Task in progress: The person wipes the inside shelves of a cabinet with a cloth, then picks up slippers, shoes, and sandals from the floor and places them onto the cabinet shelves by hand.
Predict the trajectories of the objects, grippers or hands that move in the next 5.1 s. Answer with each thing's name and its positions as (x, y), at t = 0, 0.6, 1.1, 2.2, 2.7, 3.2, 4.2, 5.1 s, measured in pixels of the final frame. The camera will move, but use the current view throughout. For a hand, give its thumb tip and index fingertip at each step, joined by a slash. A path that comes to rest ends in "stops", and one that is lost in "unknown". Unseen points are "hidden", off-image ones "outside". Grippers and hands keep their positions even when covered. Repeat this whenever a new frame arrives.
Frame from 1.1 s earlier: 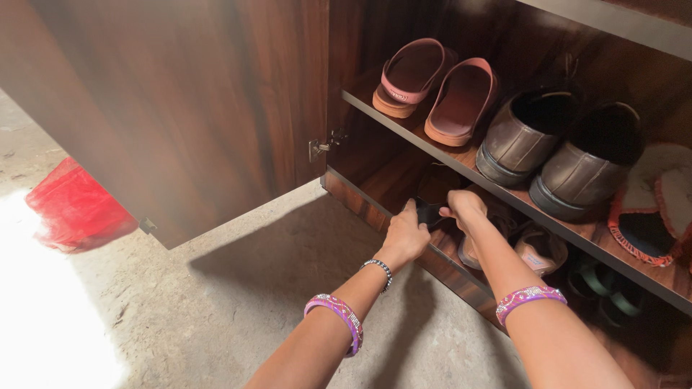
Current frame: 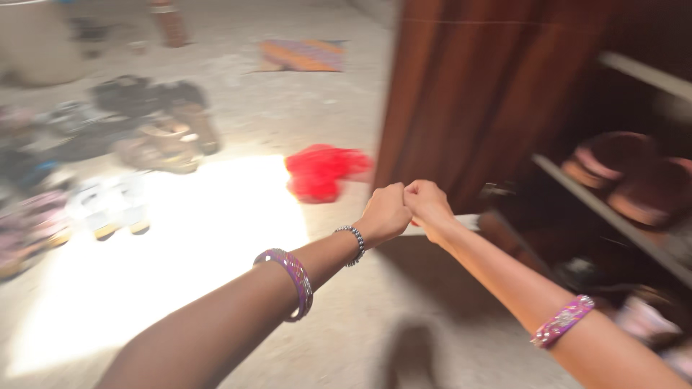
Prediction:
black leather loafer: hidden hidden outside outside outside outside outside (373, 224)
left hand: (401, 208)/(401, 203) (106, 308)/(111, 296) outside outside outside outside (28, 283)/(43, 288) (345, 234)/(344, 237)
right hand: (401, 196)/(407, 204) (105, 286)/(127, 288) outside outside outside outside (96, 250)/(115, 240) (391, 239)/(398, 227)

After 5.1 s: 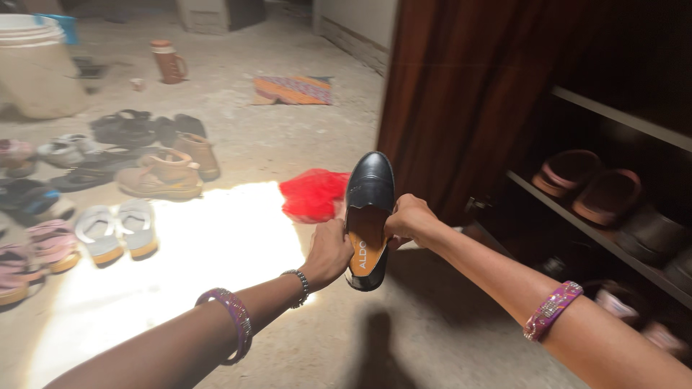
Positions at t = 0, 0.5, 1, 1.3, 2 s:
black leather loafer: (369, 219) (470, 240) (506, 240) (521, 230) (532, 224)
left hand: (345, 232)/(344, 236) (447, 243)/(445, 245) (489, 246)/(484, 245) (513, 236)/(500, 242) (524, 240)/(517, 226)
right hand: (384, 235)/(389, 225) (485, 252)/(490, 246) (520, 248)/(522, 248) (534, 237)/(539, 240) (545, 227)/(551, 230)

